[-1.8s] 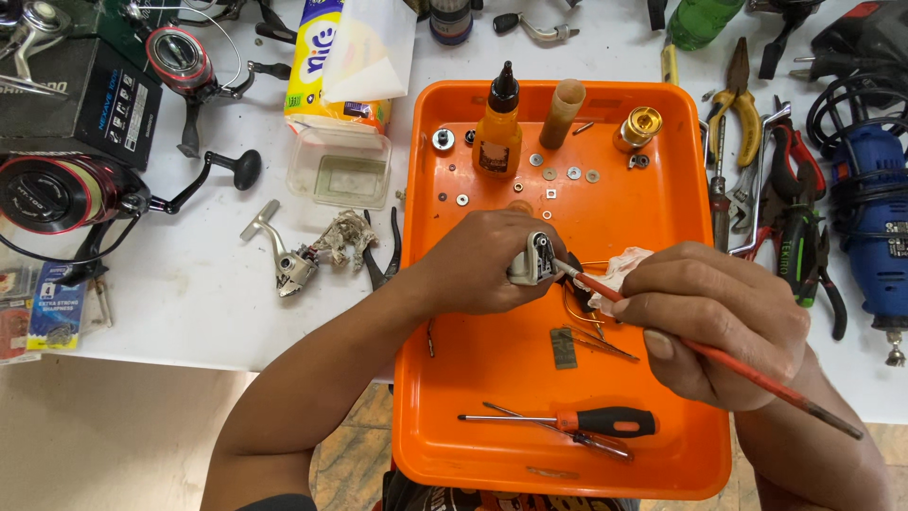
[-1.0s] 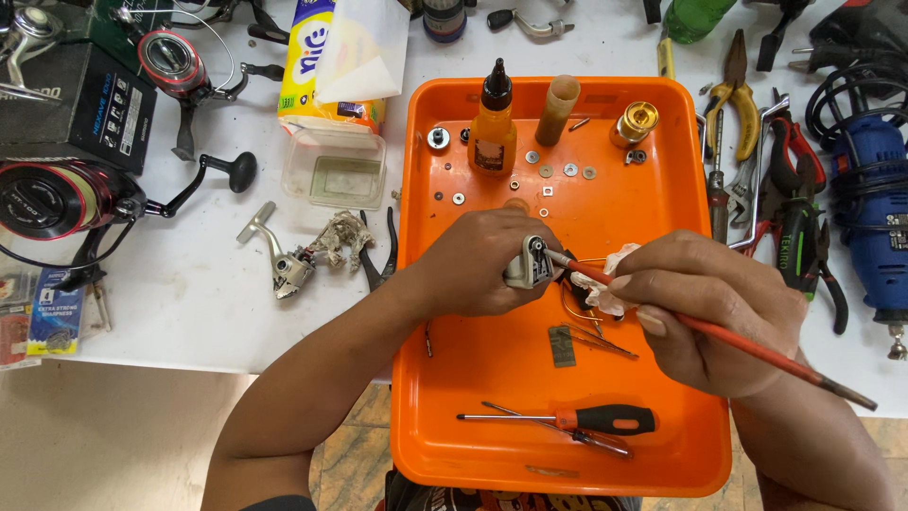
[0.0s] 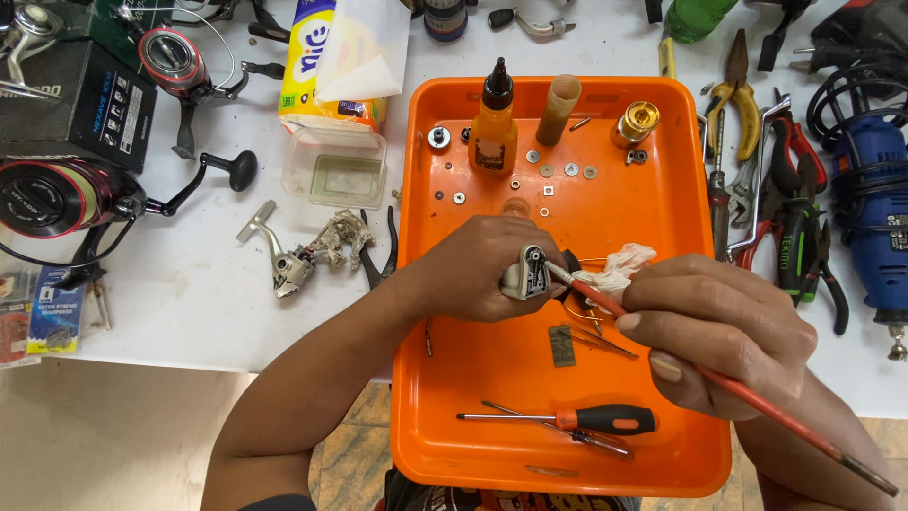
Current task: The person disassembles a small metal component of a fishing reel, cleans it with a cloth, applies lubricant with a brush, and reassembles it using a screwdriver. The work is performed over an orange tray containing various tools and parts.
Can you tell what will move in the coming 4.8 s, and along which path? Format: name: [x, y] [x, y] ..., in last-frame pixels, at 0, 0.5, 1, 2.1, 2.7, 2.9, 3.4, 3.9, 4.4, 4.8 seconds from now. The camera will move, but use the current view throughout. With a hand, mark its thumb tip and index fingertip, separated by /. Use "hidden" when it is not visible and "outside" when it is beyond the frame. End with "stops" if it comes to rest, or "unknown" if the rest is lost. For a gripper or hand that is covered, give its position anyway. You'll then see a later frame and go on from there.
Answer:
silver fishing reel rotor: [526, 274] [529, 268] [530, 267] [530, 267] [519, 243] [510, 236] [517, 245] [512, 242] [512, 244] [521, 257]
thin red paintbrush: [721, 379] [692, 382] [710, 368] [731, 345] [818, 146] [702, 125] [713, 251] [702, 252] [706, 254] [720, 252]
left hand: [561, 291]/[563, 276] [558, 281]/[563, 265] [557, 279]/[563, 264] [554, 275]/[562, 261] [555, 249]/[551, 245] [549, 239]/[546, 237] [555, 251]/[546, 249] [557, 261]/[553, 255] [554, 261]/[553, 259] [560, 267]/[554, 255]
right hand: [662, 356]/[636, 316] [619, 350]/[627, 313] [645, 342]/[636, 305] [662, 322]/[662, 294] [792, 127]/[785, 112] [688, 179]/[686, 84] [717, 265]/[670, 242] [684, 260]/[646, 242] [689, 256]/[652, 242] [713, 252]/[669, 237]

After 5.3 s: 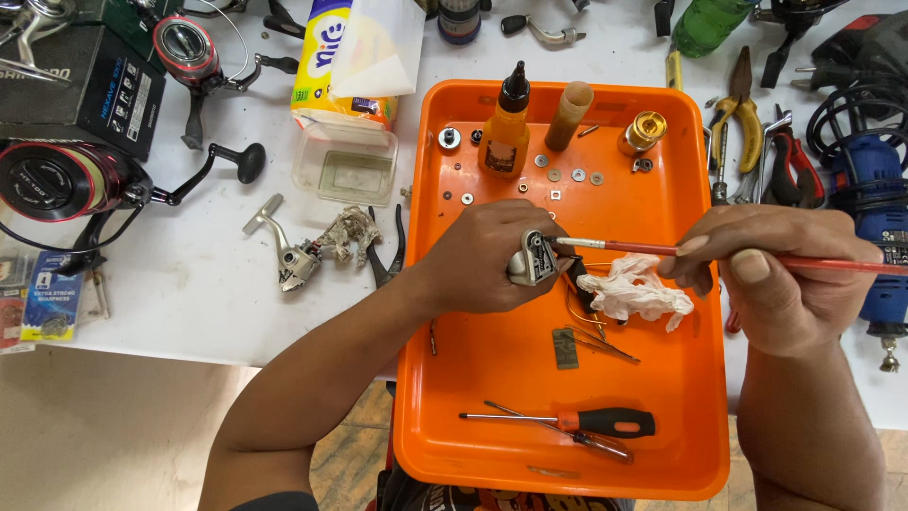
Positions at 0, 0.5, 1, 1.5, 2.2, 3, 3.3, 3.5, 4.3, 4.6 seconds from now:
silver fishing reel rotor: [533, 258] [535, 264] [541, 274] [555, 286] [557, 283] [556, 288] [548, 283] [547, 287] stops
thin red paintbrush: [738, 258] [739, 260] [743, 266] [748, 288] [749, 339] [752, 340] [754, 343] [751, 348] [734, 353] [753, 329]
left hand: [570, 264]/[560, 256] [567, 263]/[560, 250] [547, 239]/[554, 250] [548, 236]/[547, 259] [549, 242]/[545, 257] [556, 246]/[554, 263] [548, 264]/[567, 263] [557, 273]/[569, 273] [560, 298]/[570, 285] [556, 302]/[580, 281]
right hand: [738, 255]/[693, 243] [747, 257]/[699, 246] [764, 263]/[710, 261] [768, 284]/[705, 280] [716, 342]/[685, 302] [731, 341]/[683, 311] [741, 357]/[696, 312] [728, 360]/[688, 312] [684, 362]/[645, 311] [711, 332]/[674, 294]

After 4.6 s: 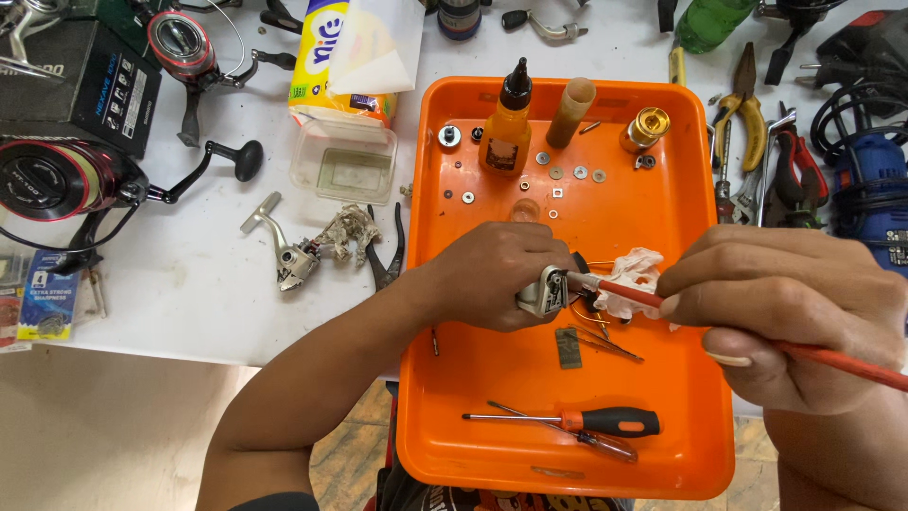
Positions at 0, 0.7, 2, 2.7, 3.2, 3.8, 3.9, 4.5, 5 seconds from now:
thin red paintbrush: [759, 335] [753, 339] [746, 319] [750, 234] [749, 272] [759, 292] [759, 290] [759, 313] [757, 320]
right hand: [716, 337]/[678, 298] [674, 339]/[654, 299] [687, 320]/[651, 292] [752, 227]/[690, 235] [698, 282]/[656, 268] [702, 297]/[666, 278] [703, 297]/[667, 274] [690, 315]/[659, 291] [697, 319]/[661, 295]

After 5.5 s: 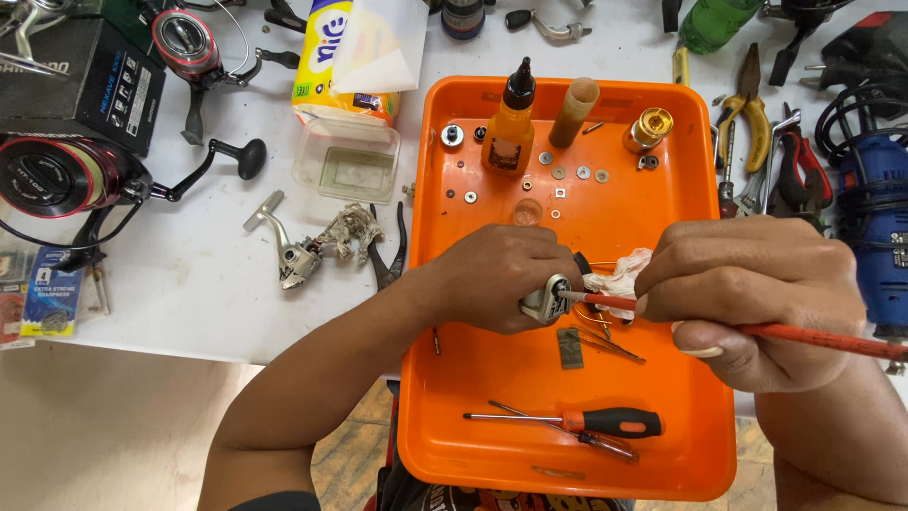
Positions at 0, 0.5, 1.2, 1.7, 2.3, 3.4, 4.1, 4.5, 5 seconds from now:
silver fishing reel rotor: [549, 299] [544, 283] [536, 272] [533, 255] [522, 233] [519, 233] [513, 220] [518, 231] [518, 222]
thin red paintbrush: [758, 328] [748, 350] [758, 337] [711, 94] [713, 89] [688, 130] stops
small silver cover plate: hidden hidden hidden hidden hidden hidden [570, 230] [570, 225] [569, 211]
left hand: [561, 304]/[575, 291] [566, 310]/[577, 285] [573, 299]/[573, 291] [570, 278]/[572, 270] [566, 248]/[562, 241] [565, 246]/[563, 238] [566, 241]/[554, 222] [560, 231]/[551, 229] [569, 252]/[568, 216]
right hand: [686, 329]/[649, 307] [703, 363]/[651, 308] [719, 357]/[669, 297] [720, 135]/[683, 63] [719, 116]/[710, 100] [679, 117]/[704, 103] [583, 229]/[582, 226] [580, 240]/[572, 216] [590, 222]/[594, 212]

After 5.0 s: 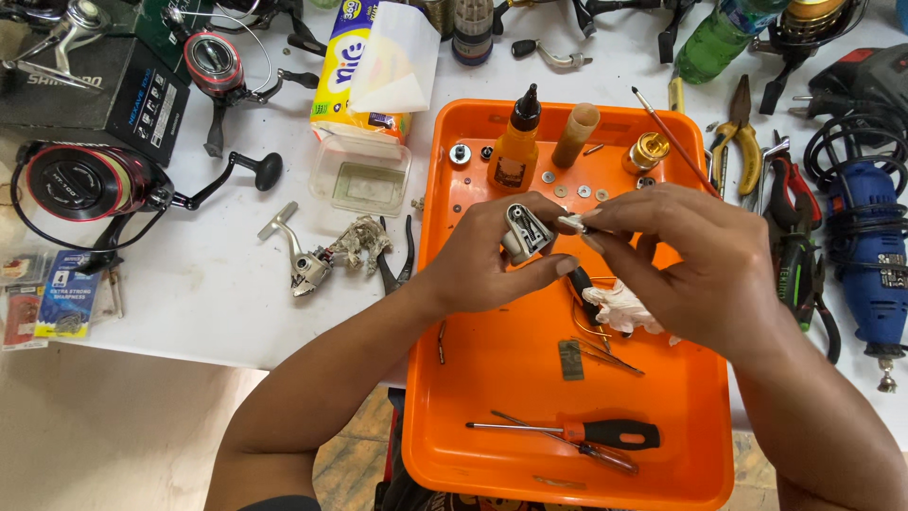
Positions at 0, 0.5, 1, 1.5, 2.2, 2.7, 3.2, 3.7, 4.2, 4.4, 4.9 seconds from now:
silver fishing reel rotor: [525, 234] [530, 238] [529, 243] [534, 258] [536, 270] [476, 195] [476, 170] [460, 175] [472, 179] [491, 185] [538, 232]
small silver cover plate: [573, 224] [539, 242] [536, 248] [538, 263] [540, 274] [474, 190] [472, 159] [455, 162] [471, 172] [494, 184] [542, 236]
left hand: [573, 262]/[572, 230] [560, 264]/[559, 251] [550, 273]/[558, 259] [556, 277]/[566, 279] [557, 284]/[572, 286] [481, 188]/[518, 210] [475, 161]/[519, 171] [453, 165]/[507, 156] [478, 176]/[522, 156] [497, 194]/[537, 163] [555, 264]/[569, 200]
right hand: [593, 234]/[597, 225] [564, 254]/[558, 246] [566, 255]/[549, 246] [558, 283]/[573, 227] [593, 232]/[586, 196] [557, 233]/[564, 218] [519, 242]/[517, 234] [450, 224]/[472, 223] [480, 262]/[487, 257] [526, 268]/[526, 256] [584, 245]/[588, 243]

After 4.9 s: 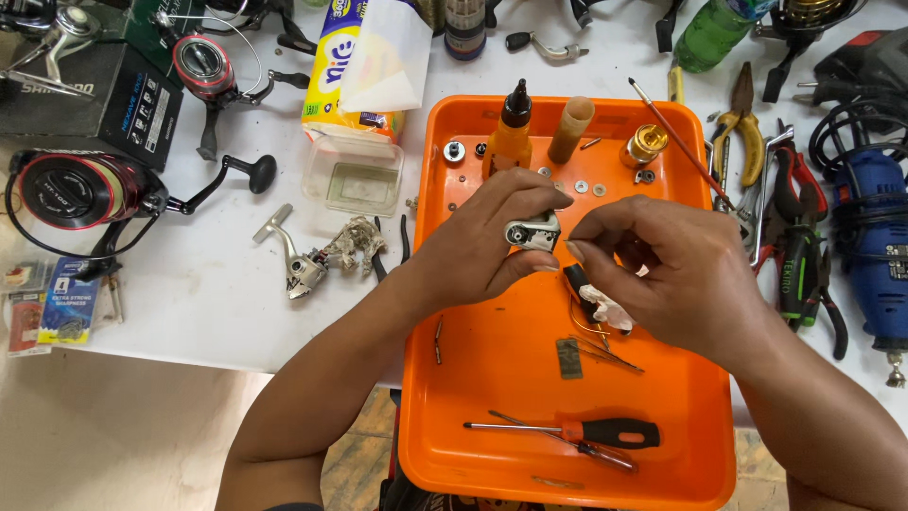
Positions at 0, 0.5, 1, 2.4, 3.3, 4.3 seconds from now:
silver fishing reel rotor: [532, 233] [546, 237] [549, 241] [523, 207] [539, 234] [542, 242]
crumpled white cloth: [610, 307] [610, 307] [610, 307] [649, 311] [639, 298] [639, 298]
short black screwdriver with orange cap: [583, 294] [583, 294] [583, 294] [583, 294] [732, 196] [651, 226]
small silver cover plate: [536, 237] [550, 237] [553, 244] [527, 206] [543, 235] [546, 242]
left hand: [549, 265]/[564, 200] [577, 258]/[565, 197] [570, 267]/[570, 214] [535, 216]/[562, 203] [549, 253]/[575, 224] [556, 261]/[580, 234]
right hand: [579, 245]/[583, 243] [570, 248]/[585, 247] [572, 244]/[579, 231] [651, 321]/[649, 300] [739, 194]/[739, 151] [642, 230]/[650, 197]

